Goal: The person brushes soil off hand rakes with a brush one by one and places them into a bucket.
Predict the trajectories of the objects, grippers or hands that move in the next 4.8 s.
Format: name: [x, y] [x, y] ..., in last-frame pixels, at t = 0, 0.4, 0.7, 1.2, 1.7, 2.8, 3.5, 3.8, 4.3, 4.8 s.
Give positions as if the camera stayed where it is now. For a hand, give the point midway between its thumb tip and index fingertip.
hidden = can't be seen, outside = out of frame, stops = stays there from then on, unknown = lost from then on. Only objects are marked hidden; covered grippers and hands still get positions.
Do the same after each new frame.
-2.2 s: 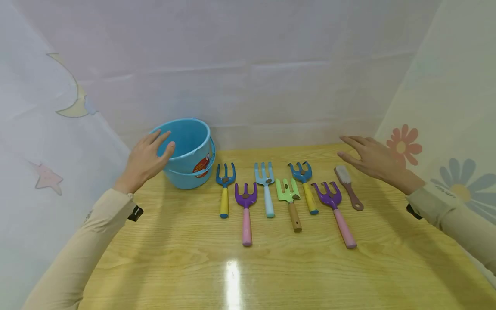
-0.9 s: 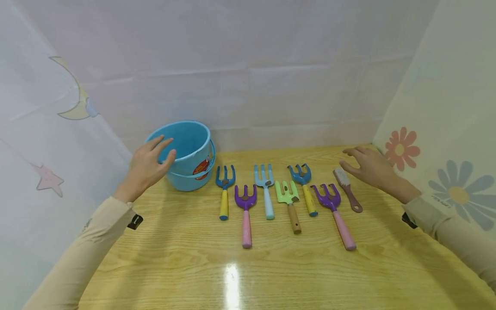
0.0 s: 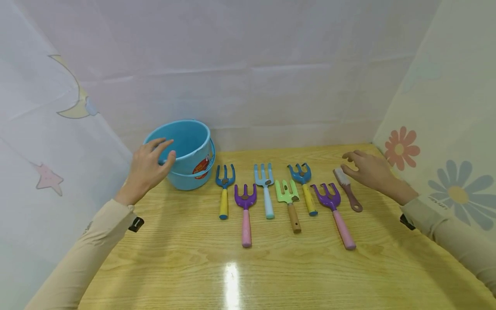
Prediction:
left hand: [177, 147] [176, 148] [176, 150] [176, 156] [175, 161] [187, 176] [191, 181] [193, 184] [197, 186] [206, 190]
right hand: [350, 164] [350, 168] [349, 170] [351, 177] [351, 181] [352, 185] [351, 188] [352, 190] [354, 192] [356, 193]

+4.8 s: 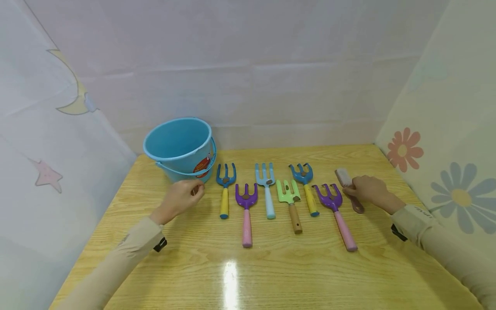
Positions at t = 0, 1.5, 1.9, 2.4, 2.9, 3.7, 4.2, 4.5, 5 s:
mauve scrub brush with white bristles: [350, 190] [350, 190] [351, 187] [354, 185] [353, 184] [353, 181] [352, 176] [350, 175] [348, 172]
left hand: [207, 189] [222, 194] [223, 194] [225, 195] [227, 194] [228, 197] stops
right hand: [358, 194] [359, 196] [362, 194] [363, 190] [360, 188] [359, 183] [357, 177] [358, 177] [354, 174]

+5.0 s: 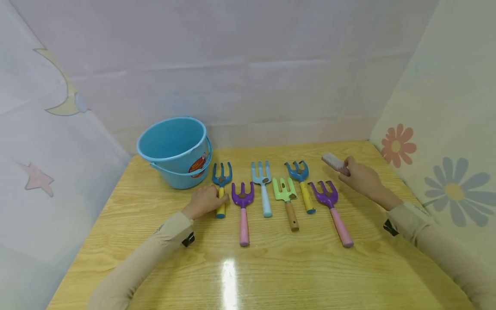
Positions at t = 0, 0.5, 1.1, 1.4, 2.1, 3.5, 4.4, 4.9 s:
mauve scrub brush with white bristles: [343, 170] [339, 169] [337, 170] [336, 170] [331, 171] [323, 169] [313, 168] [313, 165]
left hand: [226, 200] [225, 199] [223, 195] [223, 194] [222, 193] [223, 189] stops
right hand: [349, 171] [344, 170] [344, 171] [342, 171] [337, 172] [328, 170] [317, 167] [317, 165]

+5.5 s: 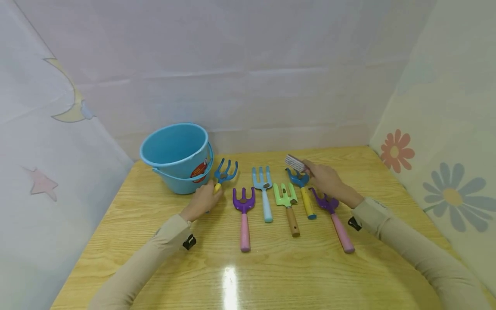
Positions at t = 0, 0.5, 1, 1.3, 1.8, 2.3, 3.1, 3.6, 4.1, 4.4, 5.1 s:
mauve scrub brush with white bristles: [305, 170] [296, 170] [291, 169] [284, 172] [277, 172] [274, 174] [263, 176] [257, 177] [252, 176] stops
right hand: [311, 167] [300, 167] [295, 168] [287, 171] [284, 173] [280, 175] [266, 176] [262, 180] [257, 180] stops

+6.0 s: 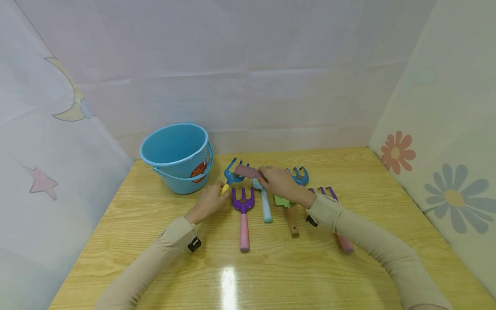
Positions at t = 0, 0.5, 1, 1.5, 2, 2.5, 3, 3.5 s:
mauve scrub brush with white bristles: [259, 175] [256, 176] [257, 176] [258, 175] [259, 177] [265, 176] [268, 177] [269, 179]
right hand: [263, 177] [260, 178] [262, 177] [261, 177] [262, 179] [269, 178] [273, 180] [275, 180]

